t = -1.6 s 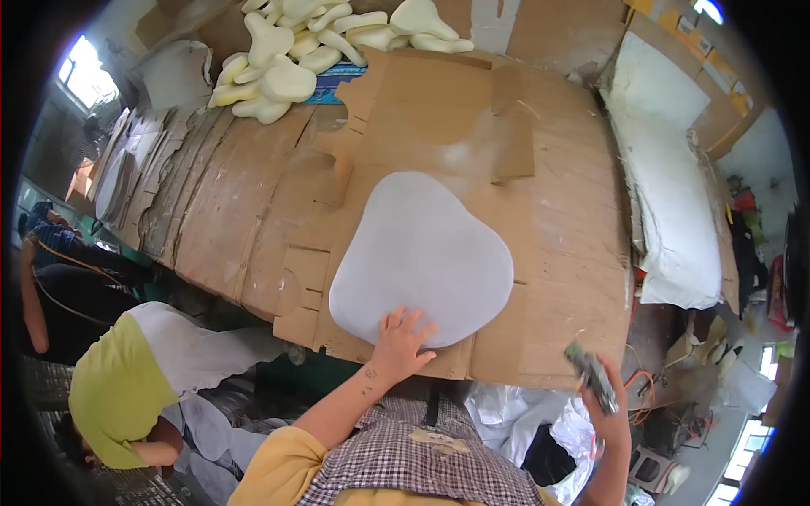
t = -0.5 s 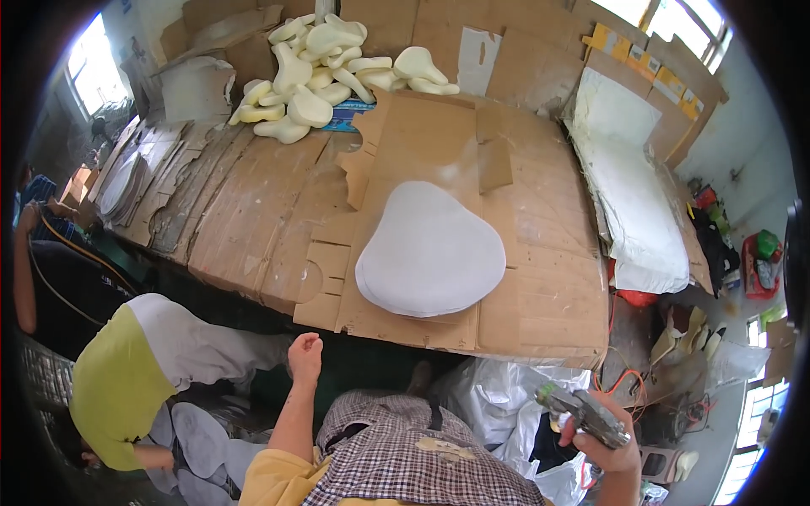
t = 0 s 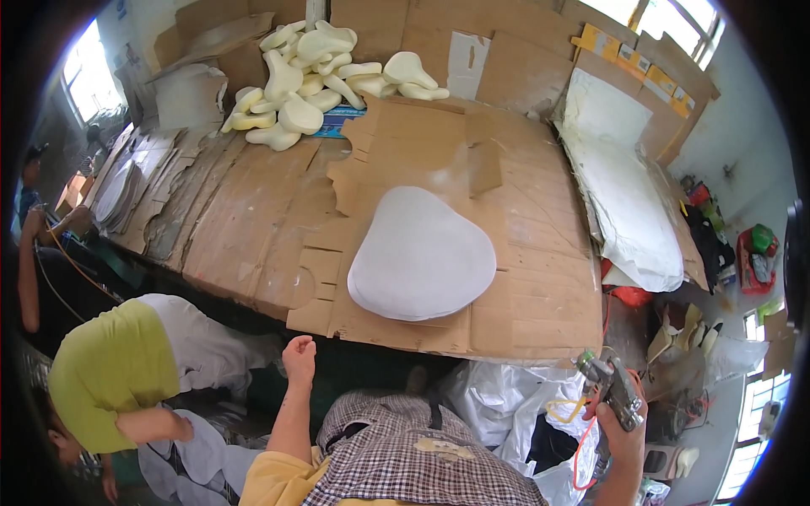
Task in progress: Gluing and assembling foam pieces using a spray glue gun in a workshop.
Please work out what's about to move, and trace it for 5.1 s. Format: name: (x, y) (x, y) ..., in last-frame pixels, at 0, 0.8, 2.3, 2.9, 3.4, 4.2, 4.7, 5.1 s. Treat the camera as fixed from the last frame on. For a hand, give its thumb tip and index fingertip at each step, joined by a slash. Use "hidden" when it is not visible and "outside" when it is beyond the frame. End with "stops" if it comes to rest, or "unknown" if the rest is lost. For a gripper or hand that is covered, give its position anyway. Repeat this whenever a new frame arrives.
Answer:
metal spray glue gun: (615, 387) (605, 374) (608, 398) (590, 403) (589, 407) (611, 376) (593, 370) (595, 339)
grey saddle cover sheet: (420, 256) (421, 256) (422, 254) (254, 274) (239, 243) hidden hidden hidden
left hand: (312, 343)/(310, 339) (361, 295)/(358, 288) (381, 292)/(373, 281) (224, 284)/(217, 261) (194, 316)/(190, 300) (298, 371)/(299, 369) (362, 304)/(352, 296) (362, 299)/(354, 292)
right hand: (603, 405)/(611, 366) (592, 398)/(596, 356) (596, 420)/(602, 385) (583, 431)/(580, 388) (580, 431)/(584, 387) (600, 393)/(606, 359) (583, 398)/(585, 357) (584, 365)/(583, 324)

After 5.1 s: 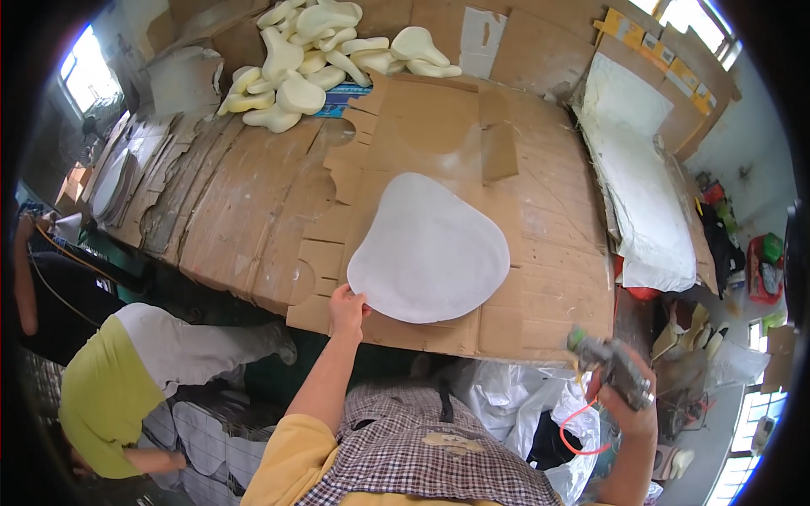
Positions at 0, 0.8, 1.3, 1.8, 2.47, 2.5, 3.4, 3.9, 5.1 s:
metal spray glue gun: (615, 367) (597, 425) (594, 417) (607, 414) (590, 429) (585, 425) (619, 407) (622, 376) (608, 403)
grey saddle cover sheet: (427, 250) (430, 250) (430, 250) (274, 268) (182, 262) (177, 283) hidden hidden hidden
left hand: (365, 294)/(357, 286) (369, 293)/(368, 286) (373, 294)/(371, 282) (231, 281)/(225, 256) (203, 337)/(206, 325) (209, 342)/(214, 332) (349, 312)/(345, 304) (375, 299)/(361, 284) (387, 291)/(382, 279)
right hand: (601, 395)/(604, 348) (588, 453)/(589, 411) (580, 442)/(587, 393) (594, 440)/(601, 396) (581, 455)/(586, 410) (575, 454)/(577, 409) (608, 432)/(613, 388) (609, 402)/(616, 354) (598, 427)/(601, 389)

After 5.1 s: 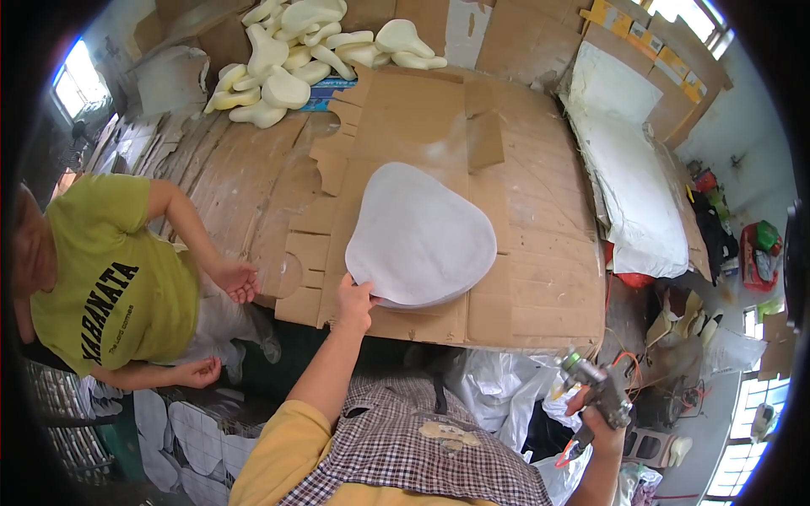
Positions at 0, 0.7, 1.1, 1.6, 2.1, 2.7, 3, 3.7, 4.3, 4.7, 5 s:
metal spray glue gun: (600, 388) (612, 392) (590, 418) (602, 335) (619, 355) (613, 322) (617, 369) (606, 393) (599, 413) (615, 411) (576, 394)
grey saddle cover sheet: (419, 235) (234, 265) (203, 259) (165, 475) hidden hidden hidden hidden hidden hidden hidden
grey saddle cover sheet: hidden (414, 238) (414, 238) (414, 238) (414, 238) (417, 236) (417, 236) (420, 236) (279, 266) (214, 226) (212, 360)
left hand: (373, 281)/(368, 269) (212, 288)/(201, 266) (195, 339)/(206, 326) (265, 337)/(276, 334) (353, 286)/(349, 277) (361, 287)/(351, 276) (357, 283)/(355, 282) (366, 281)/(350, 271) (240, 273)/(229, 243) (192, 314)/(190, 296) (225, 378)/(241, 376)
right hand: (590, 413)/(592, 374) (598, 418)/(607, 372) (577, 446)/(583, 398) (588, 355)/(590, 324) (601, 386)/(610, 331) (606, 354)/(607, 307) (601, 399)/(608, 353) (590, 419)/(595, 384) (589, 441)/(592, 394) (601, 435)/(618, 390) (563, 425)/(565, 375)

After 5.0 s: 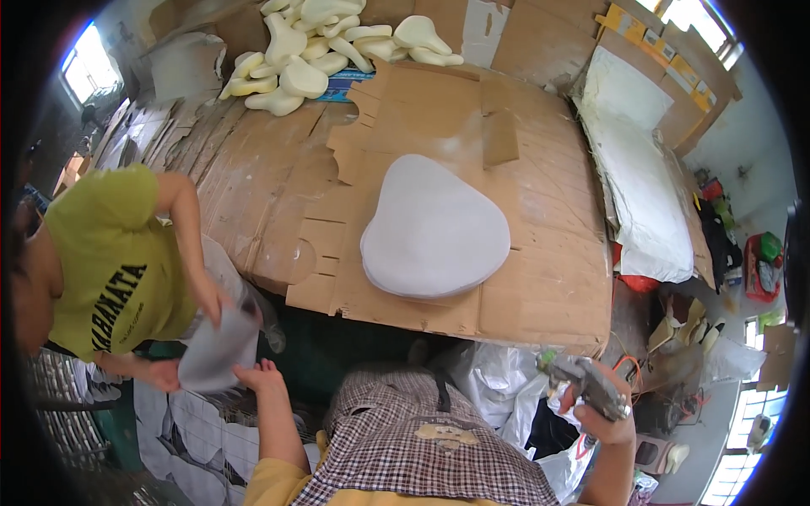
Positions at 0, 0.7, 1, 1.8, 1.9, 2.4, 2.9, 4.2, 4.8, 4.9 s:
metal spray glue gun: (590, 383) (631, 377) (629, 348) (627, 376) (610, 395) (622, 387) (612, 398) (628, 364) (626, 354) (623, 340)
grey saddle cover sheet: (434, 228) (434, 228) (436, 229) (438, 226) (441, 226) (441, 226) (307, 222) hidden hidden hidden
left hand: (231, 364)/(247, 362) (312, 301)/(313, 299) (371, 269)/(366, 262) (379, 267)/(372, 257) (379, 266)/(370, 257) (391, 270)/(384, 257) (257, 250)/(244, 220) (348, 289)/(347, 287) (370, 274)/(364, 263) (371, 272)/(366, 263)
right hand: (576, 413)/(579, 364) (619, 394)/(627, 359) (616, 380)/(621, 329) (611, 403)/(615, 363) (602, 417)/(605, 376) (607, 410)/(613, 376) (603, 426)/(605, 380) (617, 379)/(623, 343) (613, 379)/(620, 337) (606, 377)/(613, 331)

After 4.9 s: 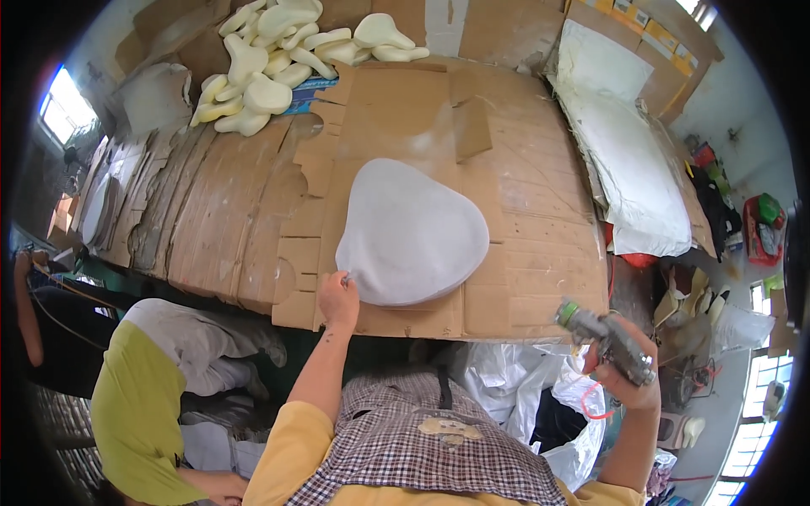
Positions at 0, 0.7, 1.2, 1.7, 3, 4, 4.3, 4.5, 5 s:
metal spray glue gun: (610, 340) (595, 386) (619, 385) (626, 381) (611, 349) (601, 395) (590, 397) (620, 393) (612, 403)
grey saddle cover sheet: (411, 233) (412, 233) (378, 238) (212, 294) (185, 336) hidden hidden hidden hidden
grey saddle cover sheet: hidden hidden (401, 239) (401, 239) (401, 239) (412, 236) (414, 237) (415, 237) (303, 274)
left hand: (350, 283)/(345, 275) (362, 280)/(353, 267) (327, 265)/(316, 241) (195, 322)/(185, 306) (245, 354)/(251, 352) (352, 283)/(342, 274) (351, 276)/(345, 270) (356, 275)/(341, 267) (266, 279)/(255, 252)
right hand: (593, 381)/(598, 330) (583, 414)/(589, 367) (604, 414)/(613, 364) (612, 405)/(624, 358) (596, 384)/(604, 326) (592, 421)/(595, 376) (582, 426)/(588, 378) (603, 420)/(615, 375) (601, 433)/(604, 386)

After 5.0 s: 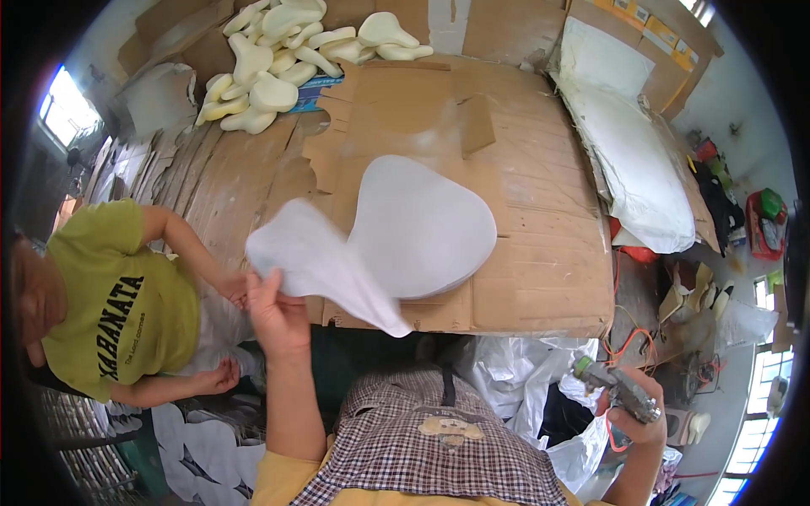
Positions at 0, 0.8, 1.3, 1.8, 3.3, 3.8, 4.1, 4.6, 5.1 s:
metal spray glue gun: (620, 390) (589, 378) (626, 323) (628, 346) (619, 395) (627, 386) (622, 372) (587, 396) (629, 398)
grey saddle cover sheet: (319, 262) (176, 264) (248, 472) hidden hidden hidden hidden hidden hidden
grey saddle cover sheet: (423, 226) (423, 226) (423, 226) (419, 228) (420, 229) (366, 235) (249, 262) (187, 253) (195, 426)
left hand: (277, 273)/(265, 246) (204, 359)/(208, 343) (286, 327)/(288, 321) (356, 276)/(348, 265) (368, 278)/(360, 264) (319, 258)/(305, 232) (210, 301)/(194, 269) (171, 346)/(170, 325) (273, 369)/(278, 370)
right hand: (610, 420)/(612, 373) (580, 408)/(578, 364) (612, 347)/(620, 302) (617, 380)/(620, 328) (608, 423)/(614, 374) (618, 412)/(622, 365) (610, 403)/(615, 352) (576, 427)/(580, 380) (612, 419)/(625, 376)

